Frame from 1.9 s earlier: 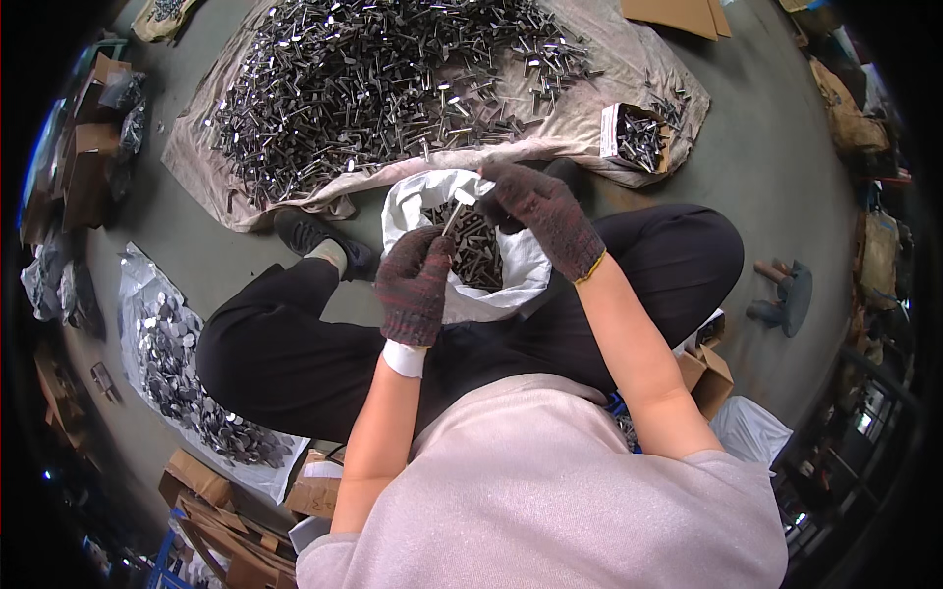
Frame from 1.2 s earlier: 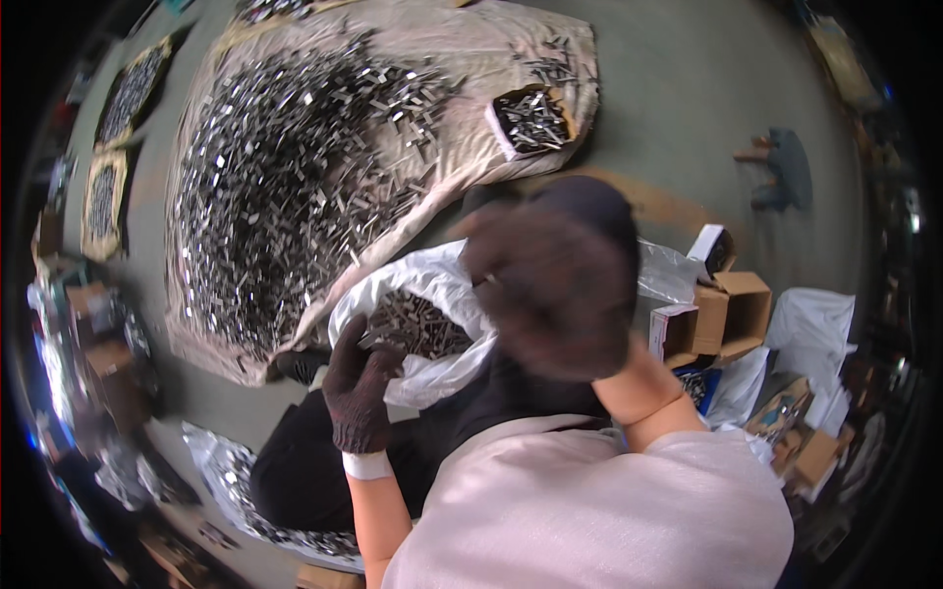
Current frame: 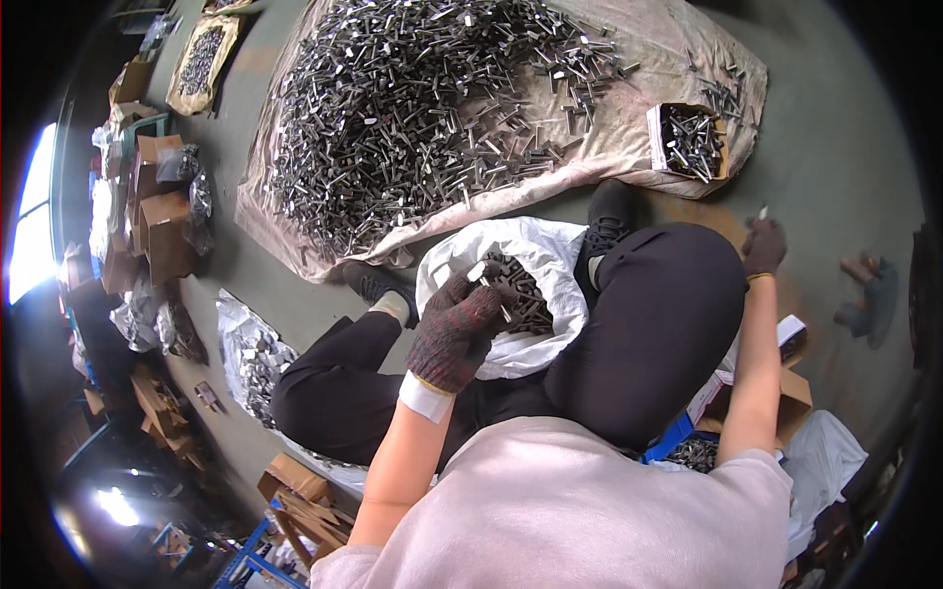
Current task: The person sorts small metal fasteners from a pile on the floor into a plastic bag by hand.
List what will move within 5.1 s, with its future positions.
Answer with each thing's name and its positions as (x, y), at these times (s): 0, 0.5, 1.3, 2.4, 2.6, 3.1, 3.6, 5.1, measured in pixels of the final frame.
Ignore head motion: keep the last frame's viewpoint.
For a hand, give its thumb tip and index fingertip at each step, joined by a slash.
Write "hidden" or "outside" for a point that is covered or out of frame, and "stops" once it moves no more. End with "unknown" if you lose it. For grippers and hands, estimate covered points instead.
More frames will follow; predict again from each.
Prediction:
utility knife: (762, 215) (703, 255) (472, 378) (471, 363) (468, 365) (470, 359) (468, 360) (450, 358)
metal T-bolt: (491, 292) (466, 352) (490, 384) (482, 375) (479, 377) (480, 372) (474, 379) (472, 379)
left hand: (495, 296)/(496, 266) (468, 358)/(476, 338) (487, 383)/(490, 361) (485, 371)/(481, 357) (484, 372)/(479, 360) (485, 368)/(484, 361) (473, 382)/(478, 362) (479, 391)/(480, 367)
right hand: (756, 216)/(756, 214) (487, 342)/(501, 341) (473, 385)/(468, 365) (476, 366)/(468, 352) (474, 367)/(467, 358) (472, 360)/(469, 350) (472, 358)/(469, 356) (457, 358)/(454, 361)

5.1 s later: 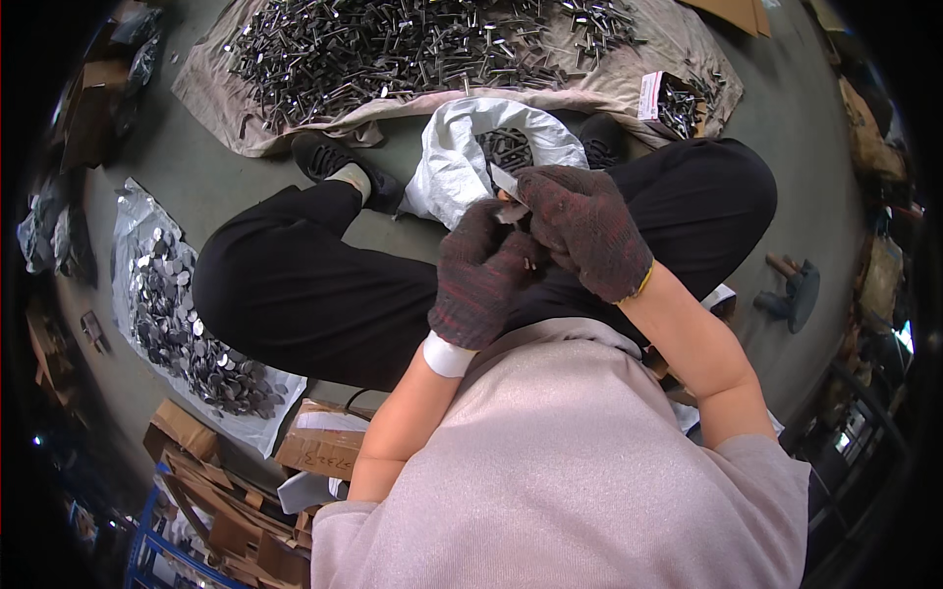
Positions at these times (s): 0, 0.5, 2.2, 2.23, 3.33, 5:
utility knife: (510, 184) (504, 212) (527, 245) (527, 245) (506, 215) hidden
metal T-bolt: (517, 225) (504, 227) (491, 213) (490, 213) (494, 228) (516, 220)
left hand: (531, 238)/(525, 214) (510, 227)/(498, 202) (488, 229)/(506, 192) (487, 229)/(506, 191) (505, 231)/(506, 210) (526, 227)/(524, 212)
right hand: (528, 180)/(509, 193) (518, 207)/(493, 194) (539, 184)/(499, 182) (540, 184)/(500, 182) (517, 208)/(497, 199) (513, 176)/(519, 199)

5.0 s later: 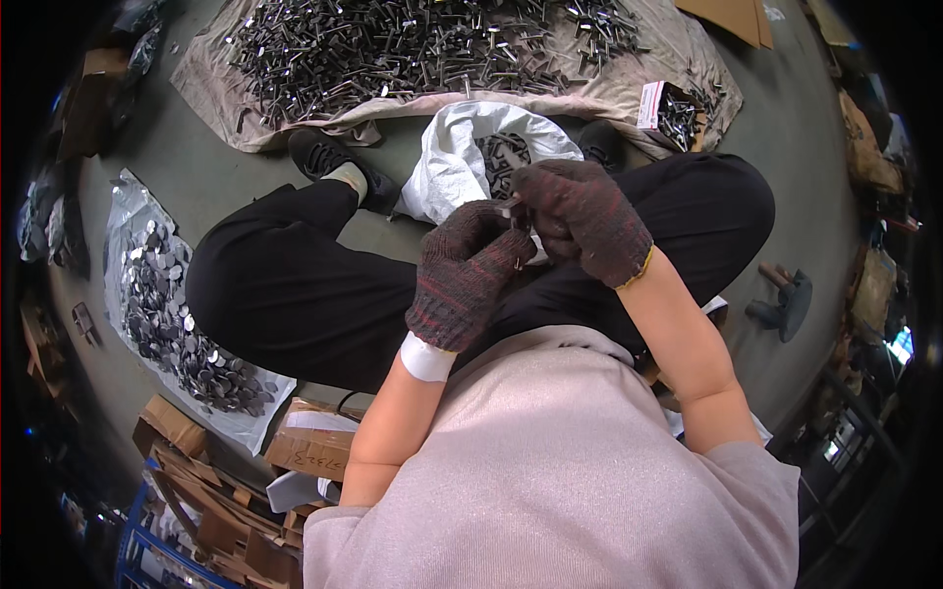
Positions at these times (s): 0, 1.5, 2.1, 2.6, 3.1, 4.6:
utility knife: hidden (515, 218) (506, 218) (500, 225) (510, 210) (493, 216)
metal T-bolt: (514, 228) (514, 240) (506, 238) (502, 239) (503, 233) (495, 234)
left hand: (525, 236)/(522, 220) (517, 235)/(519, 227) (514, 236)/(511, 221) (501, 229)/(504, 216) (513, 235)/(502, 214) (504, 234)/(499, 211)
right hand: (513, 184)/(519, 207) (524, 212)/(509, 208) (516, 214)/(497, 211) (511, 219)/(493, 207) (519, 205)/(492, 208) (509, 207)/(486, 205)

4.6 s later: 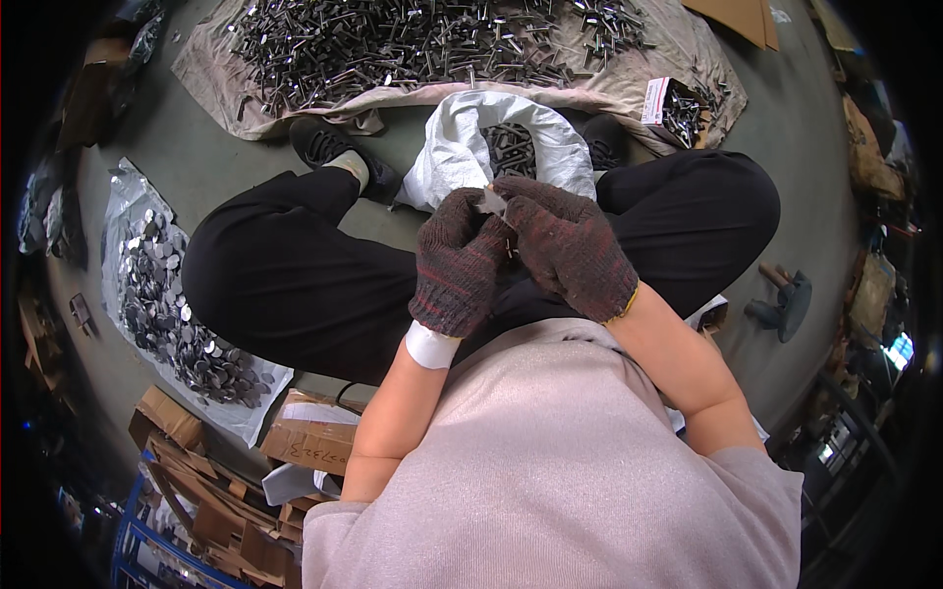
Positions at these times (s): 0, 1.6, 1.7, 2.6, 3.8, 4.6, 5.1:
utility knife: (498, 205) (775, 187) (715, 196) (666, 192) (666, 192) hidden hidden
left hand: (509, 224)/(504, 200) (495, 175)/(495, 167) (487, 175)/(487, 170) (469, 67)/(456, 63) (423, 91)/(425, 74) outside/(495, 1) outside
right hand: (514, 196)/(491, 194) (778, 176)/(777, 164) (724, 184)/(722, 177) (710, 178)/(707, 179) (455, 66)/(441, 55) outside outside

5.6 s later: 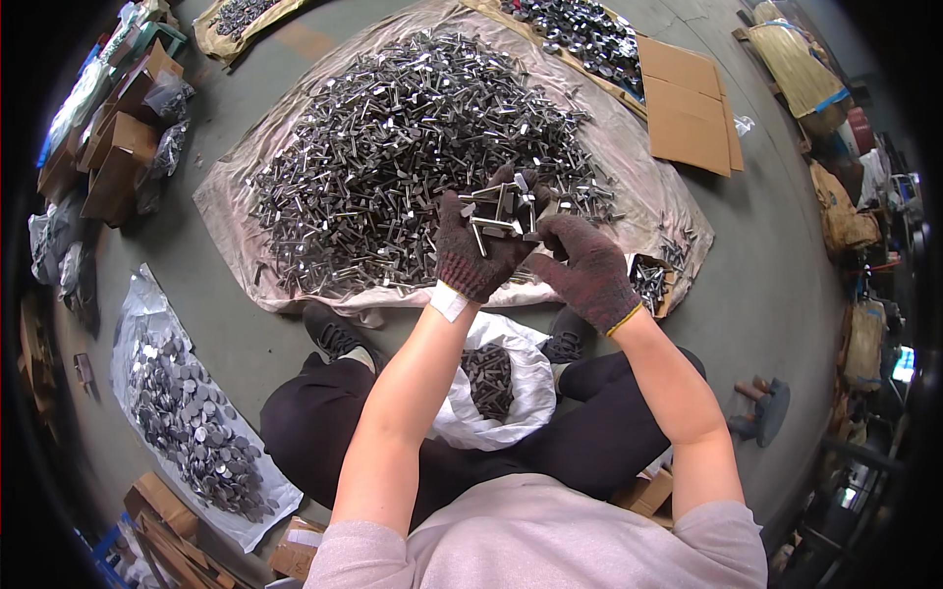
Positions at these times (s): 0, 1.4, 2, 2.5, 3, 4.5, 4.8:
handful of metal T-bolts: (500, 214) (514, 229) (539, 248) (531, 253) (528, 242) (526, 254) (514, 253)
left hand: (447, 186)/(510, 165) (463, 192)/(529, 172) unknown
right hand: (537, 258)/(543, 232) (560, 235)/(573, 225) (579, 226)/(581, 209) (566, 243)/(566, 224) (567, 260)/(569, 241) (589, 222)/(585, 208) (552, 220)/(572, 190)

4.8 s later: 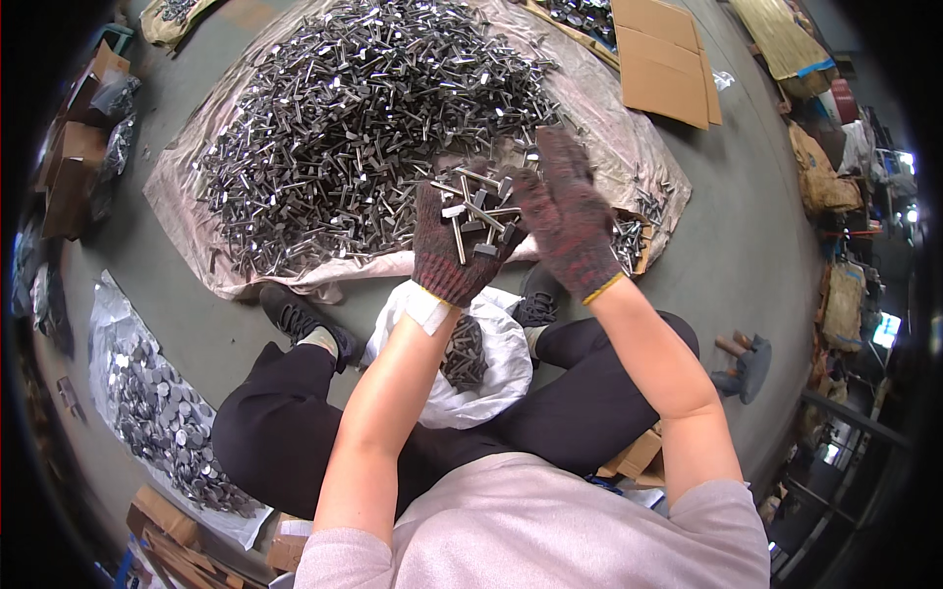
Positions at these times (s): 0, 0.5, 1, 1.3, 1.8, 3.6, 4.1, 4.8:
handful of metal T-bolts: (476, 212) (486, 239) (495, 266) (501, 279) (507, 305) hidden hidden hidden
left hand: (428, 176)/(485, 165) (512, 192)/(446, 152) (354, 286)/(354, 265) (369, 285)/(364, 268) (367, 288)/(365, 269) (445, 284)/(451, 273) (442, 287)/(450, 276) (426, 284)/(433, 273)
right hand: (517, 172)/(539, 137) (522, 190)/(482, 167) (542, 240)/(500, 217) (560, 255)/(506, 227) (565, 273)/(507, 250) (417, 246)/(424, 212) (429, 242)/(422, 218) (434, 223)/(432, 212)

